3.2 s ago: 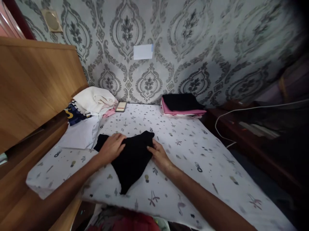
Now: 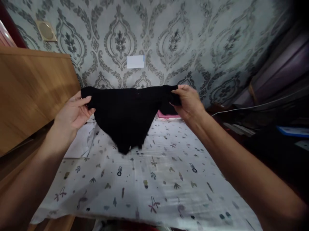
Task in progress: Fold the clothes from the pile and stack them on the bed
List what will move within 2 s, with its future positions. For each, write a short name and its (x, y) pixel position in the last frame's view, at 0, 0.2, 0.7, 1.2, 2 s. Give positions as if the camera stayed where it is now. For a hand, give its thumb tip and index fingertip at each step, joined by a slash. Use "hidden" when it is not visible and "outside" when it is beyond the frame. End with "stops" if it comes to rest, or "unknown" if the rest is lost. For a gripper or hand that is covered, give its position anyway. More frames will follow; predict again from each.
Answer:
black sleeveless top: (128, 116) (138, 108) (138, 141) (137, 151) (146, 154)
left hand: (93, 98)/(89, 90) (101, 111)/(99, 102) (110, 152)/(107, 142) (117, 148)/(116, 143) (151, 121)/(152, 117)
right hand: (170, 94)/(178, 90) (180, 104)/(188, 101) (171, 154)/(167, 149) (161, 158)/(159, 152) (175, 144)/(175, 142)

